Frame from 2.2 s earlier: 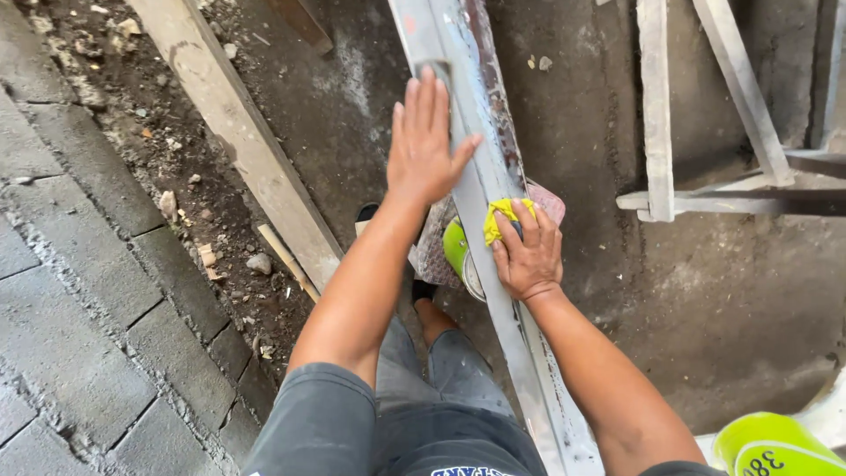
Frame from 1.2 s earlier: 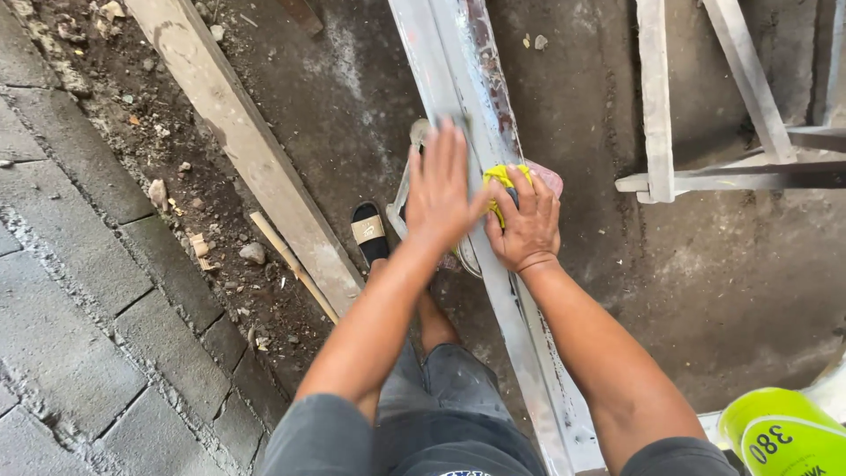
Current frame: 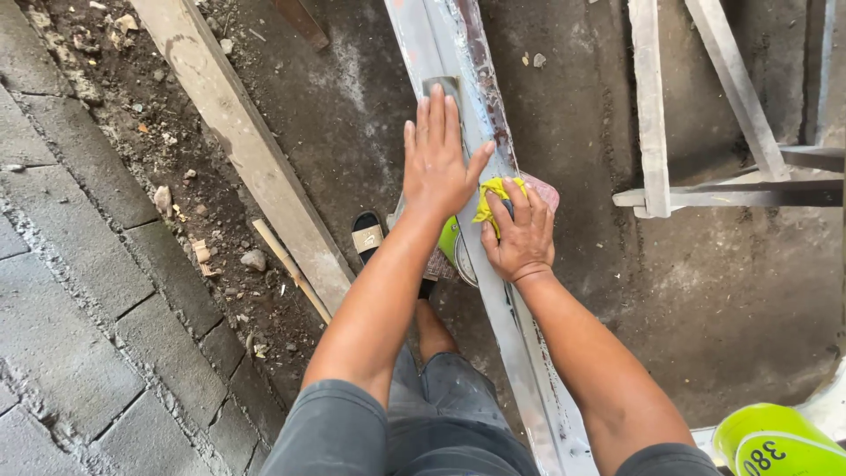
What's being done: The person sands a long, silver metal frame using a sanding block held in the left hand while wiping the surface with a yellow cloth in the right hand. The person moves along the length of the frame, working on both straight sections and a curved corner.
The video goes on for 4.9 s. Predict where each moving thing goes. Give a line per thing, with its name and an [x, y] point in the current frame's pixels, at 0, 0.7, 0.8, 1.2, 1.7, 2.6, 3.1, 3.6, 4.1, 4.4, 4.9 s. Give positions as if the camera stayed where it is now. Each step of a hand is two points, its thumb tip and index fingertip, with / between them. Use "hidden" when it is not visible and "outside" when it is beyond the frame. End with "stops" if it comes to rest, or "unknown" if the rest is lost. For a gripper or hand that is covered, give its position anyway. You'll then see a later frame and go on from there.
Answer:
gray sanding block: [440, 89] [448, 142] [462, 188] [461, 143] [429, 101] [378, 146] [395, 136] [461, 72] [447, 134] [480, 244] [480, 252]
yellow cloth: [498, 198] [500, 200] [499, 197] [498, 200] [500, 202] [451, 41] [481, 119] [518, 258] [509, 236] stops
left hand: [491, 154]/[447, 105] [489, 198]/[451, 146] [497, 238]/[462, 187] [500, 201]/[461, 152] [467, 151]/[436, 109] [379, 162]/[369, 140] [393, 157]/[384, 130] [457, 130]/[458, 85] [469, 194]/[453, 150] [494, 290]/[474, 238] [497, 307]/[479, 254]
right hand: [486, 226]/[488, 195] [487, 226]/[490, 196] [486, 226]/[489, 196] [484, 228]/[488, 199] [489, 228]/[492, 197] [414, 55]/[408, 8] [452, 145]/[460, 101] [497, 277]/[501, 246] [504, 254]/[510, 226] stops

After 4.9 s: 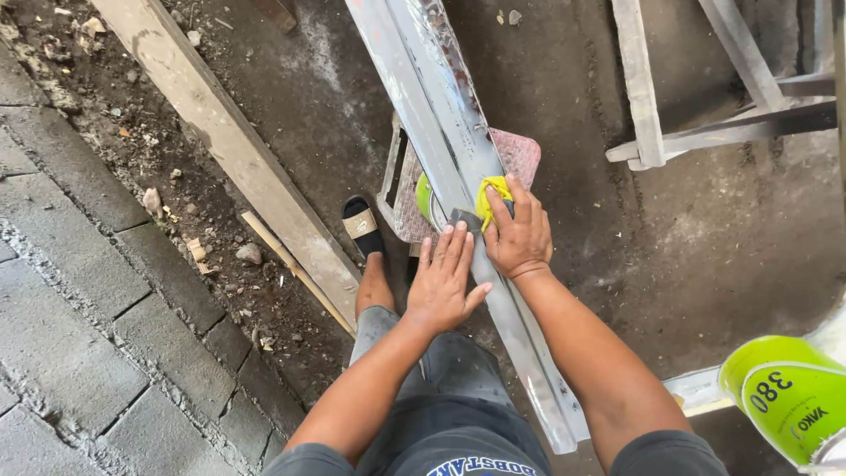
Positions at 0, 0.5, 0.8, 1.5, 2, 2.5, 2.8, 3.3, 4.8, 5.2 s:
gray sanding block: [464, 221] [465, 225] [413, 107] [460, 214] [444, 189] [453, 170] [428, 120] [450, 127] [467, 211] [427, 108]
yellow cloth: [494, 198] [495, 197] [492, 202] [494, 201] [492, 204] [495, 207] [493, 205] [496, 207] [506, 216] [510, 215]
left hand: [487, 275]/[464, 223] [489, 276]/[463, 225] [461, 178]/[424, 132] [492, 261]/[460, 213] [481, 235]/[446, 184] [479, 226]/[453, 176] [460, 187]/[437, 134] [460, 197]/[452, 144] [466, 248]/[461, 203] [439, 155]/[431, 118]
right hand: [490, 222]/[491, 189] [490, 223]/[490, 190] [489, 226]/[490, 192] [490, 226]/[492, 193] [491, 226]/[492, 193] [492, 228]/[493, 195] [491, 229]/[492, 197] [493, 230]/[495, 198] [500, 238]/[502, 208] [507, 237]/[507, 209]

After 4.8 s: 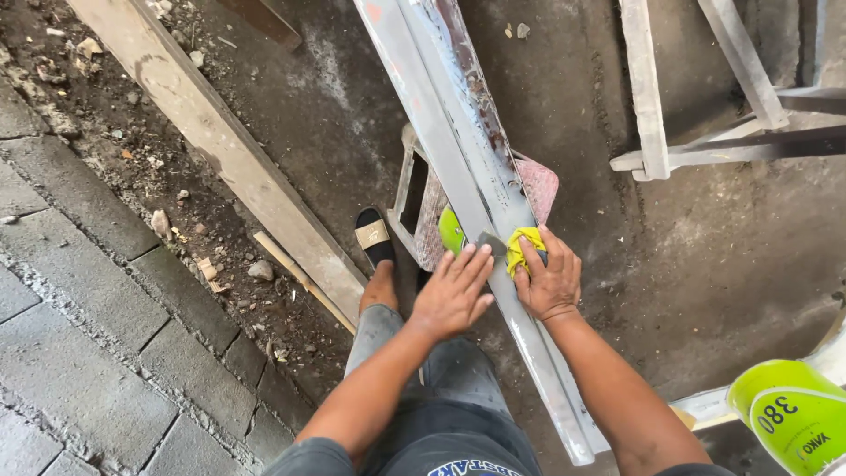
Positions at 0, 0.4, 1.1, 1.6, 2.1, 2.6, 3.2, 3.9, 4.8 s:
gray sanding block: [489, 246] [450, 148] [399, 179] [412, 147] [487, 281] [491, 292] [492, 301] [465, 211] [473, 191]
yellow cloth: [525, 247] [530, 248] [442, 60] [503, 249] [524, 309] [518, 317] [519, 318] [521, 317] [524, 298]
left hand: [488, 282]/[483, 239] [462, 193]/[455, 158] [390, 193]/[389, 167] [409, 171]/[403, 137] [490, 319]/[485, 282] [496, 333]/[485, 285] [494, 341]/[487, 295] [495, 278]/[471, 235] [482, 251]/[469, 202]
right hand: [519, 268]/[522, 240] [527, 268]/[526, 242] [408, 81]/[409, 16] [478, 270]/[481, 235] [513, 326]/[517, 297] [513, 332]/[518, 305] [514, 336]/[518, 308] [515, 335]/[519, 307] [507, 311]/[516, 280]

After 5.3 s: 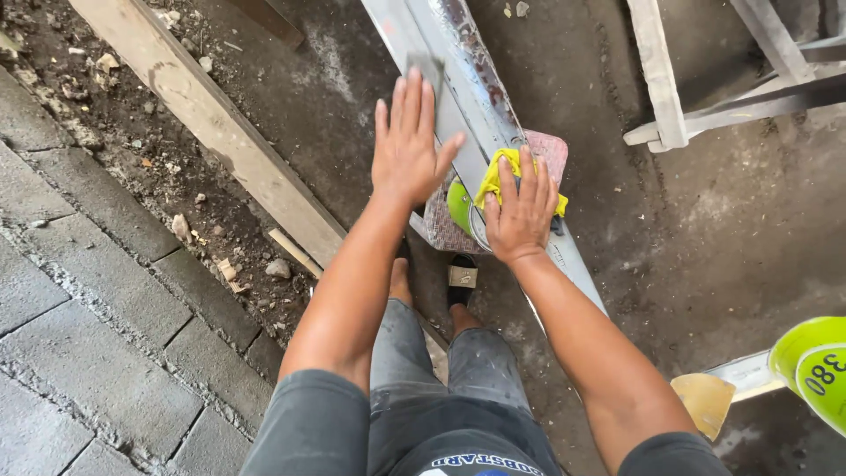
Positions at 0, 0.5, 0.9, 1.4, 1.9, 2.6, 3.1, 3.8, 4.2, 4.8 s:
gray sanding block: [423, 71] [446, 99] [461, 171] [447, 145] [430, 104] [464, 173] [461, 174] [455, 140] [467, 159] [475, 168]
left hand: [469, 151]/[433, 95] [475, 176]/[450, 117] [488, 230]/[461, 178] [491, 198]/[450, 151] [485, 159]/[437, 119] [505, 218]/[465, 175] [506, 215]/[464, 174] [497, 198]/[456, 152] [504, 207]/[464, 160] [504, 229]/[477, 177]
right hand: [491, 198]/[505, 160] [492, 201]/[500, 163] [490, 200]/[498, 163] [495, 209]/[488, 175] [496, 204]/[489, 171] stops

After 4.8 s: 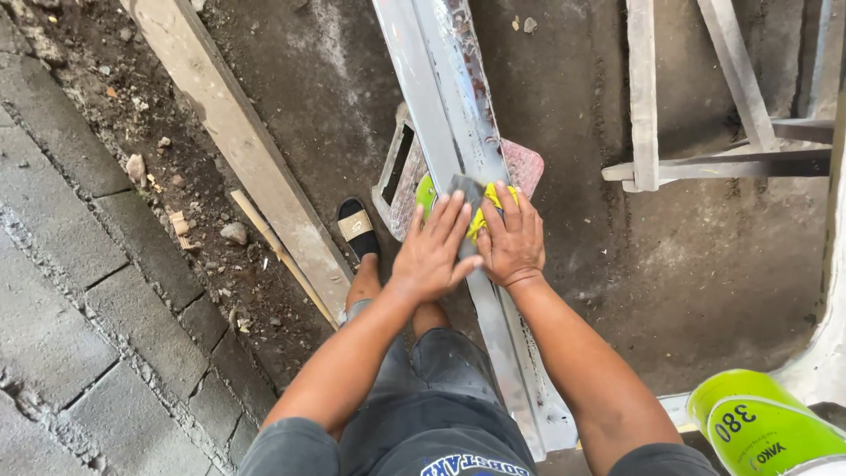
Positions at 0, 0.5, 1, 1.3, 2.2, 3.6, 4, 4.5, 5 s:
gray sanding block: [465, 190] [451, 151] [449, 168] [411, 48] [427, 130] [423, 262] [466, 329] [432, 225] [337, 36]
yellow cloth: [493, 205] [493, 204] [494, 205] [492, 207] [499, 204] [515, 319] [491, 331] [467, 201] [323, 22]
left hand: [481, 256]/[466, 200] [473, 215]/[450, 154] [477, 219]/[445, 166] [459, 117]/[420, 70] [444, 153]/[428, 125] [417, 285]/[423, 259] [454, 354]/[467, 318] [428, 255]/[430, 208] [321, 76]/[342, 51]
right hand: [483, 232]/[484, 198] [485, 232]/[486, 197] [486, 233]/[487, 198] [485, 234]/[487, 199] [495, 222]/[488, 193] [514, 338]/[496, 314] [504, 322]/[477, 302] [473, 189]/[457, 166] outside

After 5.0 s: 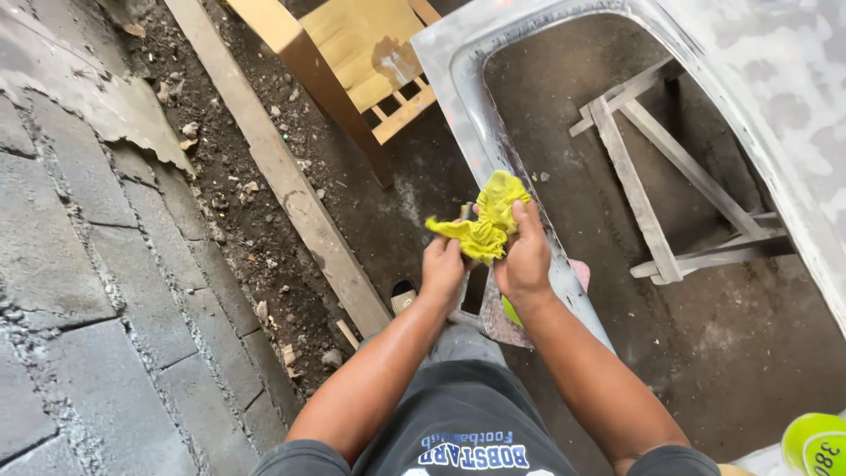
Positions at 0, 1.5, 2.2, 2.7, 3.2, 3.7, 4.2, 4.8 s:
gray sanding block: [467, 214] [441, 142] [412, 140] [461, 97] [445, 59] [469, 86] [450, 87] [462, 87]
yellow cloth: [486, 219] [430, 42] [445, 110] [502, 129] [510, 136] stops
left hand: [460, 234]/[468, 220] [440, 152]/[435, 142] [417, 151]/[406, 139] [475, 137]/[465, 110] [467, 103]/[452, 72] [486, 132]/[475, 103] [476, 133]/[457, 102] [486, 128]/[463, 99]
right hand: [517, 206]/[503, 190] [436, 64]/[422, 43] [457, 146]/[439, 131] [509, 160]/[500, 138] [511, 166]/[506, 142] stops

